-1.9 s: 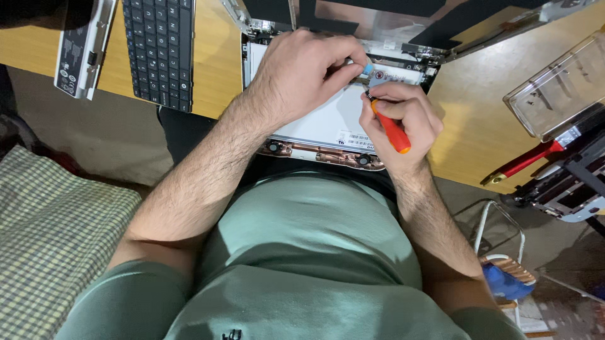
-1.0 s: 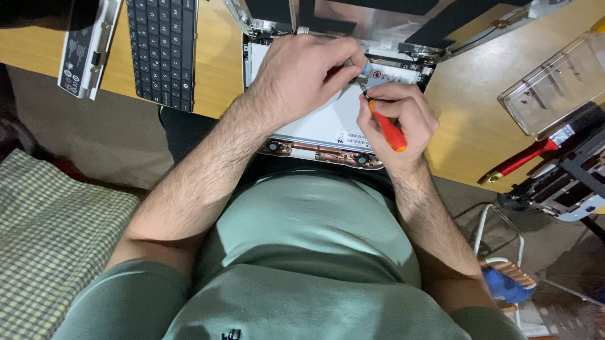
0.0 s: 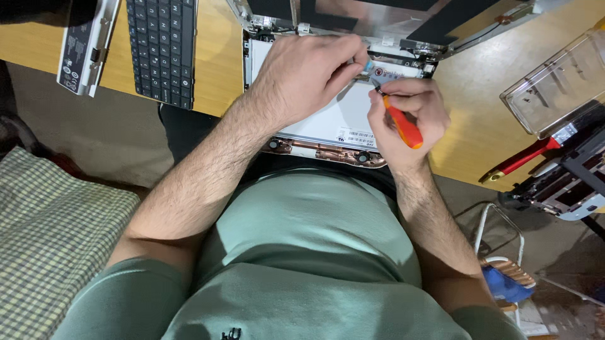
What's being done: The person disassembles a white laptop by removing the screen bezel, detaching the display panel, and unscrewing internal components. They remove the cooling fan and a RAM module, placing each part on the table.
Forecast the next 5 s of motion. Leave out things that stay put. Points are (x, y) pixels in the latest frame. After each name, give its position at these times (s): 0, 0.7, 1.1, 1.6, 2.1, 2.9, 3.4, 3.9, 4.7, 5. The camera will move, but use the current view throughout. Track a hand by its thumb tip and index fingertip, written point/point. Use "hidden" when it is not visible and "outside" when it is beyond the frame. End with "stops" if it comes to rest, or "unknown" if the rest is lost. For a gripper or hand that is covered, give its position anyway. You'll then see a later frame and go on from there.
red and orange screwdriver: (400, 121) (398, 120) (419, 123) (465, 114) (461, 106) stops
laptop display panel: (336, 110) (336, 110) (336, 110) (336, 110) (324, 105) (324, 110) (328, 123) (320, 198) (345, 199) (340, 161)
left hand: (357, 64)/(352, 65) (353, 67)/(353, 65) (350, 68)/(354, 66) (262, 94)/(245, 115) (249, 112)/(245, 81) (252, 110)/(250, 83) (251, 108)/(250, 93) (197, 146)/(222, 130) (242, 143)/(249, 116) (264, 136)/(255, 115)
right hand: (374, 88)/(393, 102) (370, 91)/(391, 104) (384, 94)/(406, 102) (430, 113)/(478, 82) (380, 134)/(398, 110) (399, 127)/(408, 107) (405, 129)/(409, 123) (413, 188)/(413, 187) (422, 233)/(463, 218) (408, 166)/(434, 147)

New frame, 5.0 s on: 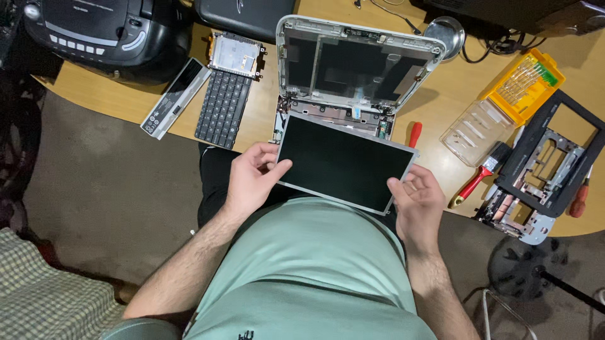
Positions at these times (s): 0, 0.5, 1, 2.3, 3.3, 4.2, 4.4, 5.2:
laptop display panel: (344, 163) (341, 164) (314, 147) (358, 169) (386, 167) outside outside outside
left hand: (287, 163)/(281, 150) (281, 146)/(270, 133) (381, 231)/(388, 148) (289, 166)/(288, 160) (318, 161)/(318, 152) (377, 30)/(379, 6) outside (321, 32)/(319, 19)
right hand: (390, 180)/(404, 165) (390, 171)/(392, 151) (388, 155)/(379, 139) (416, 177)/(409, 169) (427, 197)/(425, 184) (539, 92)/(530, 67) (566, 44)/(558, 22) (511, 61)/(526, 33)

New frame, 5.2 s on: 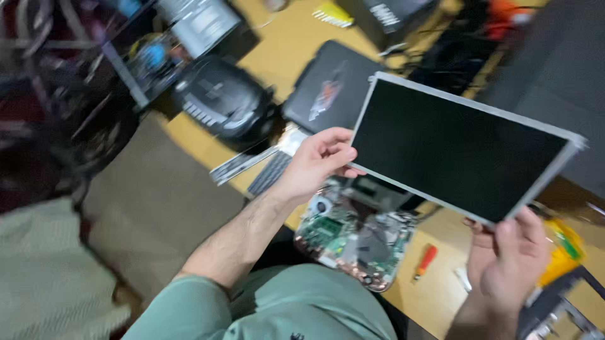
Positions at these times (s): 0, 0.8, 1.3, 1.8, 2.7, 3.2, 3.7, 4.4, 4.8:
red and orange screwdriver: (425, 262) (425, 262) (425, 262) (425, 262) (425, 262) (425, 262) (425, 262) (412, 240) (399, 250)
laptop display panel: (460, 151) (353, 235) (333, 226) (365, 260) (500, 322) (511, 315) (535, 325) stops
white laptop: (364, 212) (364, 212) (364, 212) (364, 212) (364, 212) (364, 212) (364, 212) (354, 190) (358, 190)
left hand: (354, 152)/(356, 142) (272, 223)/(277, 213) (280, 211)/(284, 205) (324, 238)/(329, 233) (475, 299)/(484, 282) (484, 294)/(489, 281) (397, 306)/(393, 303) (285, 197)/(288, 189) (291, 204)/(301, 190)
right hand: (503, 222)/(517, 205) (377, 271)/(385, 286) (382, 273)/(390, 258) (404, 321)/(421, 302) outside outside (434, 313)/(432, 323) (403, 248)/(423, 238) (389, 245)/(390, 245)

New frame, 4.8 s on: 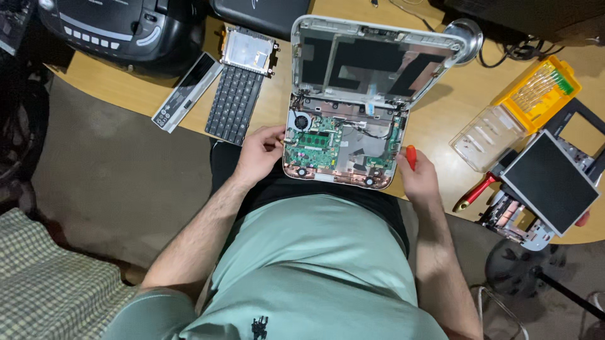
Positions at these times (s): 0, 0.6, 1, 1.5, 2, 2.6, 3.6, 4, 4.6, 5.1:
red and orange screwdriver: (411, 157) (433, 159) (433, 169) (431, 168) (421, 169) (418, 169) (423, 166) stops
white laptop: (352, 106) (367, 105) (367, 114) stops
thin black cable: hidden hidden hidden hidden hidden hidden (296, 142) (299, 141) (299, 142) (282, 125)
left hand: (282, 146)/(287, 127) (297, 143)/(298, 125) (296, 147)/(298, 132) (300, 149)/(301, 127) (292, 146)/(297, 122) (290, 143)/(297, 124) (285, 140)/(293, 122) (295, 150)/(300, 137) (298, 143)/(300, 140) (268, 115)/(274, 114)
right hand: (400, 156)/(401, 154) (418, 156)/(421, 162) (418, 165)/(419, 168) (418, 165)/(417, 158) (410, 164)/(413, 155) (405, 164)/(407, 155) (404, 161)/(407, 162) stops

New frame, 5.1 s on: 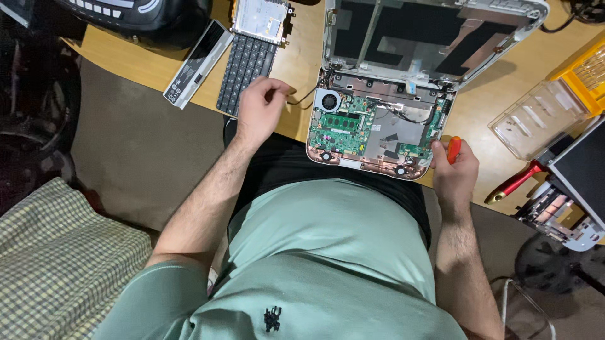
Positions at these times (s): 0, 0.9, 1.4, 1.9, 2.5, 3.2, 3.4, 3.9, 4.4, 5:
red and orange screwdriver: (454, 150) (453, 149) (453, 150) (454, 150) (455, 148) (417, 133) (368, 122) (350, 118) (342, 116) (328, 113)
thin black cable: (297, 102) (313, 83) (314, 88) (313, 97) (294, 97) stops
left hand: (282, 91)/(288, 90) (304, 88)/(306, 85) (312, 95)/(311, 91) (313, 102)/(312, 99) (312, 112)/(311, 107) (316, 113)/(313, 106) (319, 115)/(317, 110) (325, 118)/(317, 110) stops
right hand: (436, 141)/(437, 147) (435, 142)/(436, 145) (437, 141)/(436, 144) (437, 139)/(438, 143) (434, 140)/(437, 148) (408, 128)/(396, 134) (357, 123)/(360, 118) (342, 121)/(346, 112) (338, 117)/(338, 112) (320, 105)/(321, 91)

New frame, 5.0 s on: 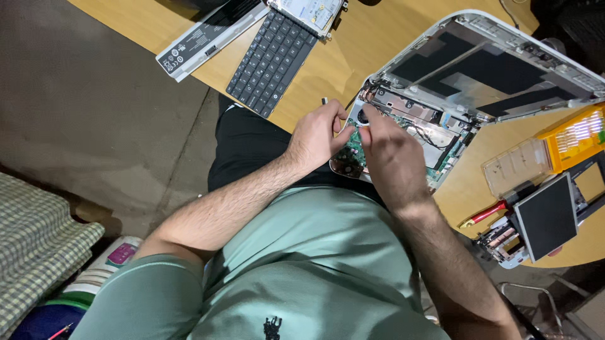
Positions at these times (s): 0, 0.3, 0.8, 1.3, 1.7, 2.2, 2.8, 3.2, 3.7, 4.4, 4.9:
red and orange screwdriver: (368, 134) (363, 132) (364, 131) (365, 131) (366, 130) (363, 130) (365, 131) (368, 132) (365, 130) (369, 130) (382, 133)
right hand: (362, 123)/(364, 107) (359, 129)/(357, 106) (361, 125)/(362, 111) (356, 126)/(347, 114) (352, 132)/(363, 111) (360, 131)/(359, 116) (362, 135)/(361, 116) (352, 136)/(369, 113) (365, 133)/(359, 117) (354, 134)/(373, 115) (383, 140)/(374, 123)

